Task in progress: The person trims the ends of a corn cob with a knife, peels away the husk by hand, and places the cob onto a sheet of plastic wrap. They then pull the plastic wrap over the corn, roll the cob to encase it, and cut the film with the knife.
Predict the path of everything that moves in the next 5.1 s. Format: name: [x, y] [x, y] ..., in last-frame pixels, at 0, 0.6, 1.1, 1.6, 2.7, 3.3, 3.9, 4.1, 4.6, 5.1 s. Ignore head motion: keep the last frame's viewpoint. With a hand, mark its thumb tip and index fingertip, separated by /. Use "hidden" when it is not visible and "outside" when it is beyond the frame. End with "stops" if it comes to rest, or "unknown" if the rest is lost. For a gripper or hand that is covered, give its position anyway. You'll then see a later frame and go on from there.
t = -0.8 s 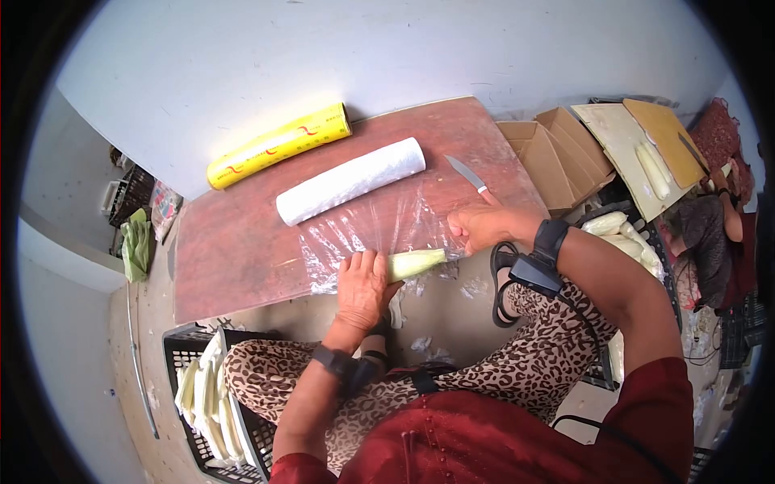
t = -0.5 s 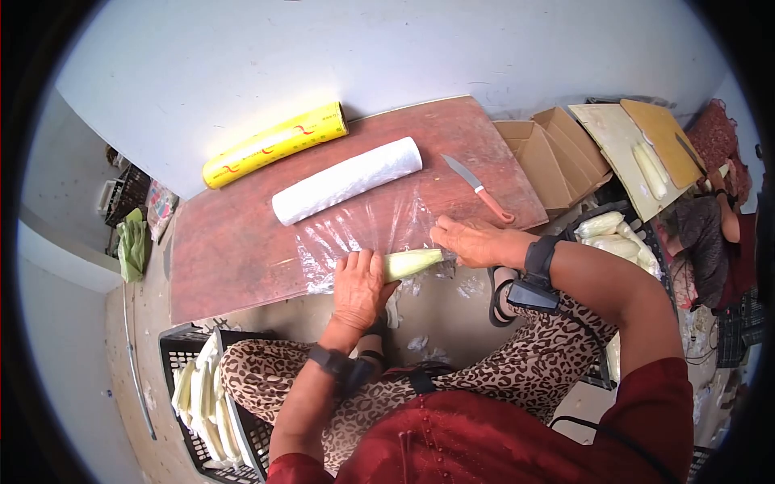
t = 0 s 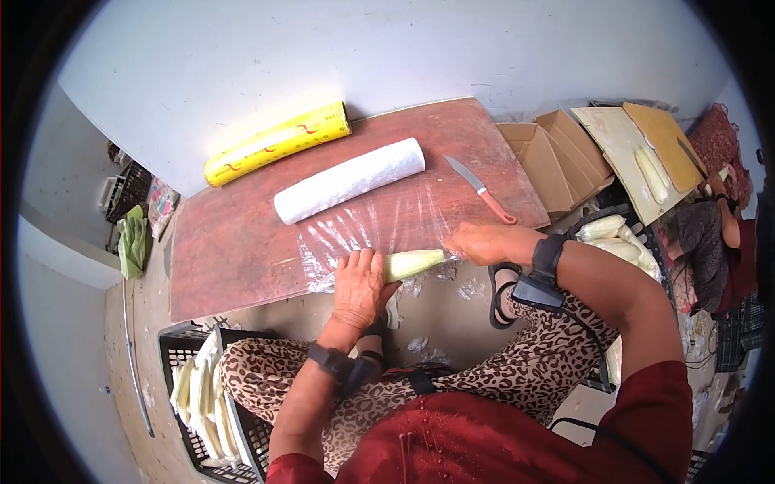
pale husked corn cob: [392, 266] [394, 266] [390, 265] [379, 265] [388, 260] [386, 260] [380, 262] stops
knife with orange handle: [480, 189] [480, 189] [480, 189] [480, 189] [480, 189] [484, 189] [499, 165] [449, 172] [356, 235] [331, 245]
clear plastic wrap sheet: [372, 232] [372, 232] [369, 228] [369, 228] [368, 226] [360, 232] [350, 233] [349, 233] [346, 229] [337, 229]
left hand: [395, 286]/[381, 257] [390, 286]/[384, 253] [386, 285]/[379, 252] [371, 288]/[358, 261] [385, 284]/[376, 246] [374, 275]/[371, 250] [372, 275]/[368, 250] [369, 275]/[366, 249] stops
right hand: [469, 256]/[462, 254] [482, 247]/[480, 242] [418, 266]/[407, 249] [421, 260]/[406, 248] [415, 262]/[410, 249] [485, 196]/[501, 195] [502, 172]/[502, 175] [457, 177]/[457, 176] [373, 232]/[369, 228] [353, 243]/[351, 238]

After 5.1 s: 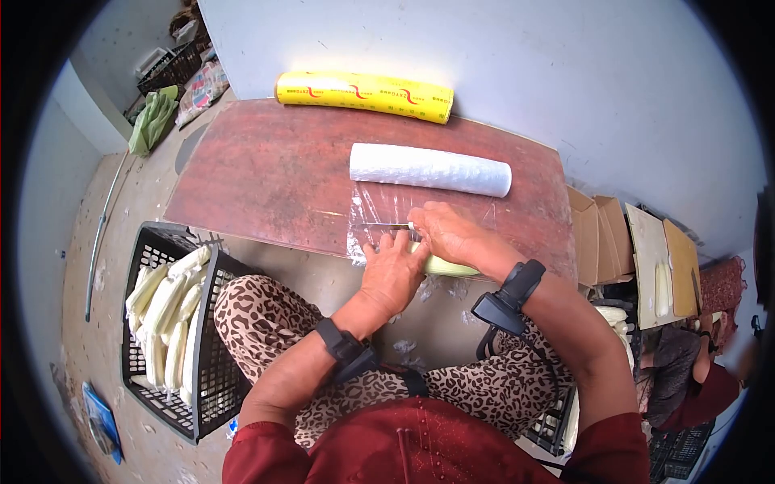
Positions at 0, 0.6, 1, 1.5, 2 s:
knife with orange handle: [408, 226] [393, 223] stops
clear plastic wrap sheet: [409, 211] [386, 212] stops
left hand: [418, 275]/[423, 243] [416, 276]/[417, 254] stops
right hand: [423, 233]/[423, 227] [409, 228]/[407, 221] [409, 229]/[401, 219] [415, 230]/[408, 222] [412, 232]/[407, 224]

